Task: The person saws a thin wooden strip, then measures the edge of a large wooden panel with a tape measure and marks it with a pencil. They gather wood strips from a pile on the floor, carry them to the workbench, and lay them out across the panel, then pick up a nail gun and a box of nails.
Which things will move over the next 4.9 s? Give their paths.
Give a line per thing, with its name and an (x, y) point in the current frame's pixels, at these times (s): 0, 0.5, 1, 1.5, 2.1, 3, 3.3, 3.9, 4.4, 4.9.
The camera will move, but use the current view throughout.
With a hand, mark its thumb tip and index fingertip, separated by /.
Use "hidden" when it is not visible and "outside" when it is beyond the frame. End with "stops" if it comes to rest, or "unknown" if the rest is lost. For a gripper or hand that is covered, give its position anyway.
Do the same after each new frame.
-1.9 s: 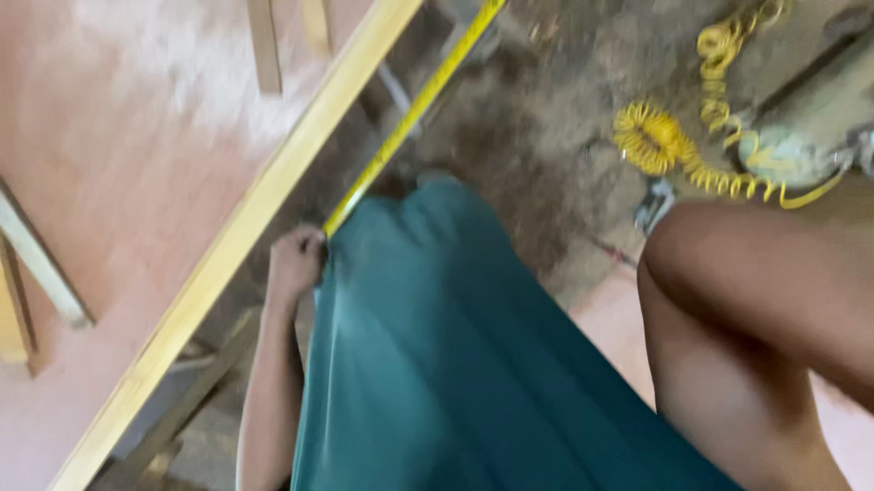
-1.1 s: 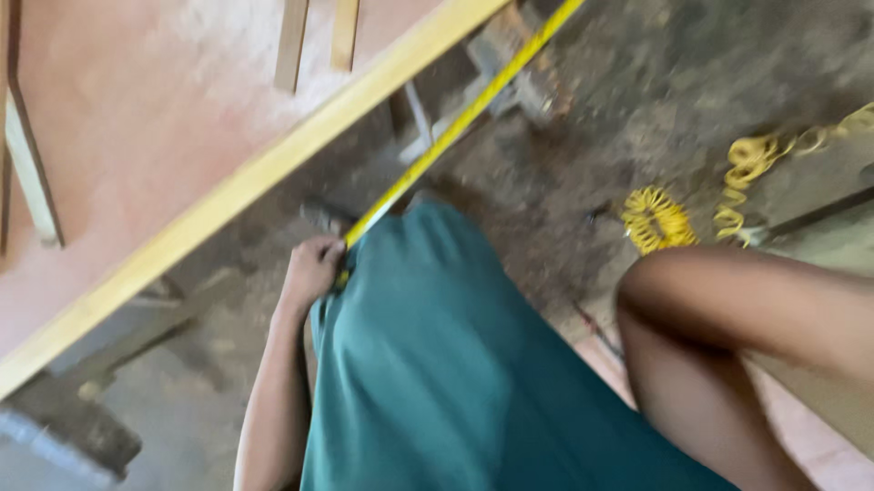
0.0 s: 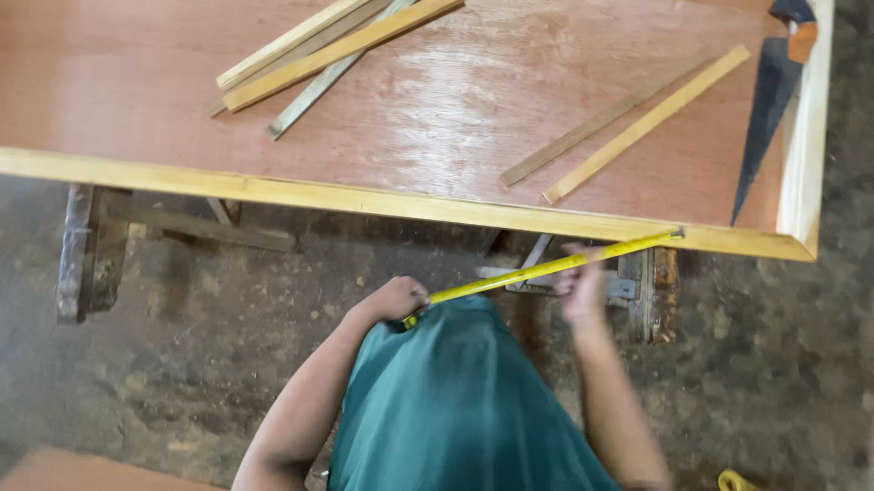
tape measure with yellow blade: (406, 322) (388, 308) (432, 319) (421, 278) (586, 165) hidden hidden hidden hidden hidden
left hand: (427, 301)/(422, 307) (405, 304)/(403, 307) (470, 291)/(474, 292) (453, 254)/(446, 271) (599, 186)/(598, 164) (700, 121)/(707, 96) (762, 160)/(746, 139) outside outside outside
right hand: (601, 245)/(567, 247) (608, 287)/(591, 280) (470, 313)/(459, 332) (509, 341)/(501, 351) (614, 404)/(605, 415) (826, 301)/(812, 312) outside outside outside outside

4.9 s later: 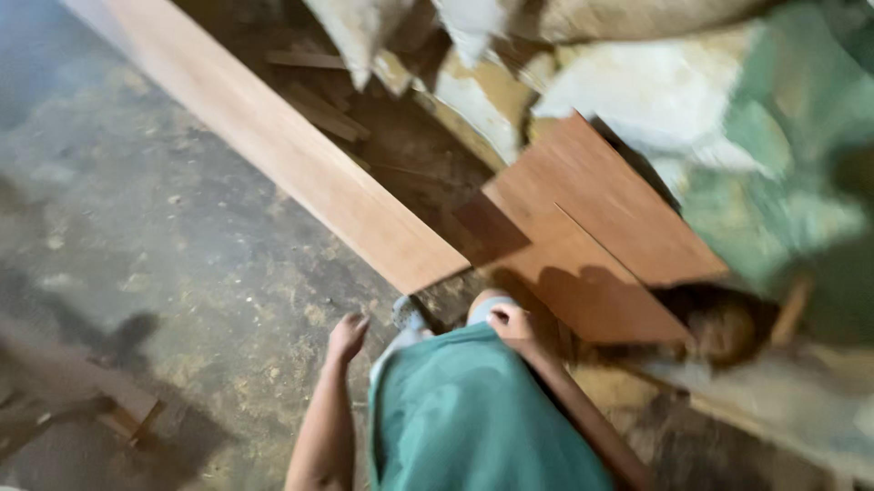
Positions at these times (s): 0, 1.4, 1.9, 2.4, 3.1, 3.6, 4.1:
bundle of short wood pieces: hidden (308, 97) (308, 97) (308, 97) (322, 112) (332, 123) (368, 139)
left hand: (370, 310)/(359, 306) (436, 170)/(423, 176) (402, 181)/(394, 194) (352, 173)/(346, 193) (329, 146)/(326, 164) (346, 156)/(347, 172) (389, 164)/(392, 179)
right hand: (483, 313)/(485, 305) (387, 145)/(388, 138) unknown

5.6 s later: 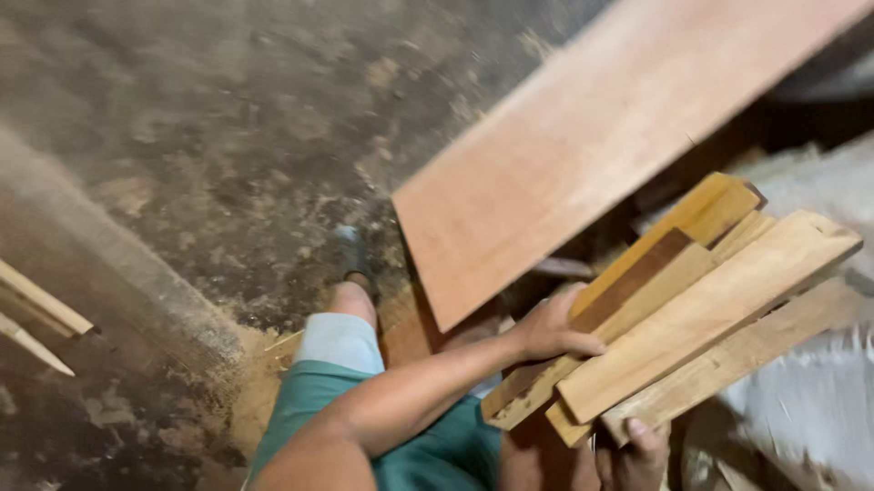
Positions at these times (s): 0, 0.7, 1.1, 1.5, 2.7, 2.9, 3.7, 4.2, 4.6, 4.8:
bundle of short wood pieces: (690, 321) (258, 230) (221, 253) stops
reddish-brown wood block: hidden hidden hidden hidden (541, 296) (566, 248) (580, 237) (589, 230) (621, 318) (737, 294)
pair of long orange wood battens: hidden hidden hidden hidden (571, 185) (574, 182) (564, 163) (564, 211) (592, 344) (618, 336)
left hand: (594, 348)/(592, 291) (255, 273)/(259, 264) (292, 327)/(283, 318) (511, 337)/(510, 322) (549, 206)/(542, 186) (555, 202)/(547, 178) (554, 183)/(531, 156) (555, 221)/(536, 223) (594, 352)/(579, 359) (591, 364)/(585, 344)
right hand: (630, 416)/(631, 377) (248, 262)/(258, 258) (298, 386)/(290, 365) (554, 298)/(548, 294) (544, 273)/(563, 285) (569, 237)/(592, 236) unknown

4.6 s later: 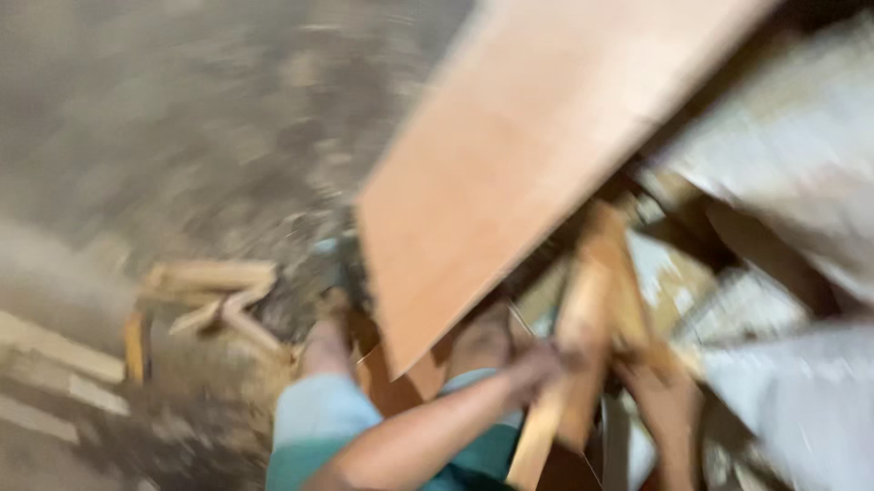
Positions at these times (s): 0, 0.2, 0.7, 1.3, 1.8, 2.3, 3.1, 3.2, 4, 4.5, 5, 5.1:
reddish-brown wood block: (631, 293) (746, 284) (241, 227) (232, 282) (199, 207) (235, 265) (254, 285) (257, 289) (279, 254) (276, 229) (270, 269) (262, 269)
light wood batten: hidden hidden hidden hidden (171, 262) (171, 262) (171, 262) (171, 262) (204, 248) (187, 248) (187, 269) (178, 274)
pair of long orange wood battens: (574, 355) (573, 382) (195, 317) (171, 334) (194, 304) (178, 336) (177, 347) stops
left hand: (586, 354)/(574, 358) (557, 398)/(559, 364) (250, 289)/(244, 291) (241, 325)/(235, 337) (230, 279)/(227, 296) (226, 308)/(199, 330) (299, 265)/(299, 267) (301, 260)/(299, 263) (286, 248)/(275, 253) (286, 236)/(281, 239) (280, 256)/(262, 268) (275, 261)/(266, 264)
right hand: (622, 363)/(635, 350) (681, 380)/(701, 354) (319, 285)/(323, 260) (217, 278)/(216, 261) (176, 205)/(177, 179) (219, 222)/(205, 202) (281, 235)/(240, 200) (272, 236)/(233, 197) (280, 230)/(267, 207) (261, 223)/(267, 216) (259, 242)/(262, 226) (256, 249)/(257, 230)

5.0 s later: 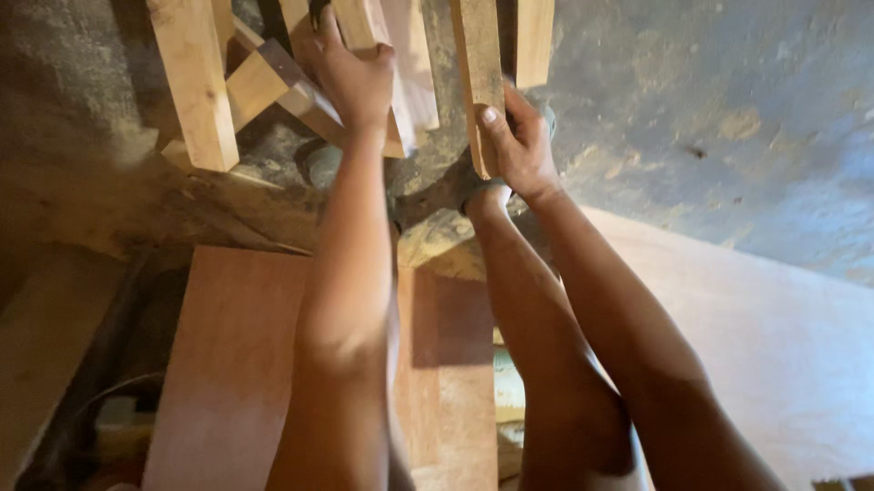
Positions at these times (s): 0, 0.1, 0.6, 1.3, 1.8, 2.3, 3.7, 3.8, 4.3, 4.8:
short pale wood block: (300, 98) (300, 98) (300, 98) (300, 98) (337, 136) (421, 165) hidden hidden hidden hidden
short tan wood block: hidden hidden hidden hidden (413, 81) (471, 136) hidden hidden hidden hidden
reddish-brown wood block: (376, 68) (389, 76) (436, 66) (495, 25) outside outside hidden hidden hidden hidden
light wood batten: (479, 85) (478, 84) (468, 57) (530, 21) outside outside hidden hidden hidden hidden
left hand: (383, 50)/(330, 3) (391, 69)/(354, 22) (447, 58)/(426, 25) (362, 102)/(336, 110) (407, 167)/(408, 149) (445, 212)/(445, 198) unknown
right hand: (485, 112)/(489, 74) (480, 122)/(488, 76) (477, 136)/(487, 83) (512, 129)/(550, 85) (448, 190)/(464, 143) (462, 256)/(494, 199) unknown

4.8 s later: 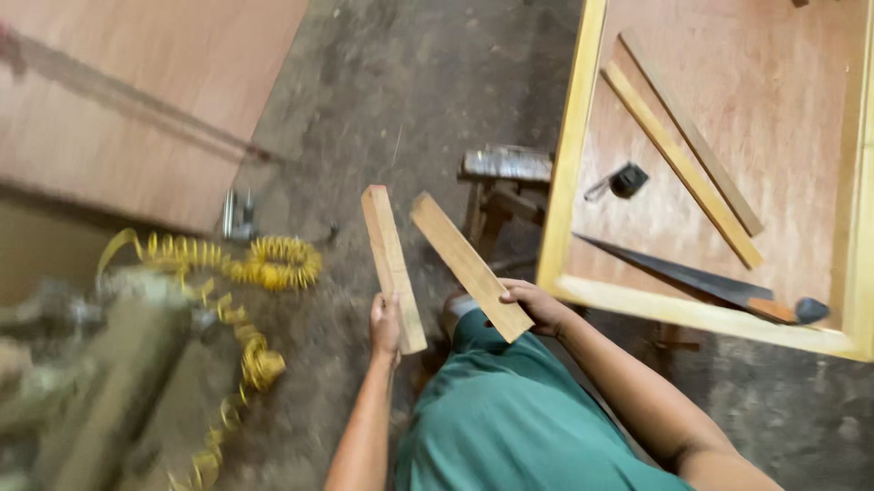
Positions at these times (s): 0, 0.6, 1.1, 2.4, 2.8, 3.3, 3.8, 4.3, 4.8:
short pale wood block: (393, 269) (355, 90) outside outside outside (603, 66) (722, 26) outside outside
short tan wood block: (470, 266) (450, 105) outside outside stops
left hand: (399, 294)/(398, 292) (369, 116)/(362, 113) outside outside outside outside outside outside outside
right hand: (503, 297)/(481, 282) (467, 147)/(463, 120) (520, 51)/(566, 42) outside outside (589, 66)/(623, 69) (711, 32)/(750, 23) (778, 17)/(808, 31) (793, 1)/(821, 17)

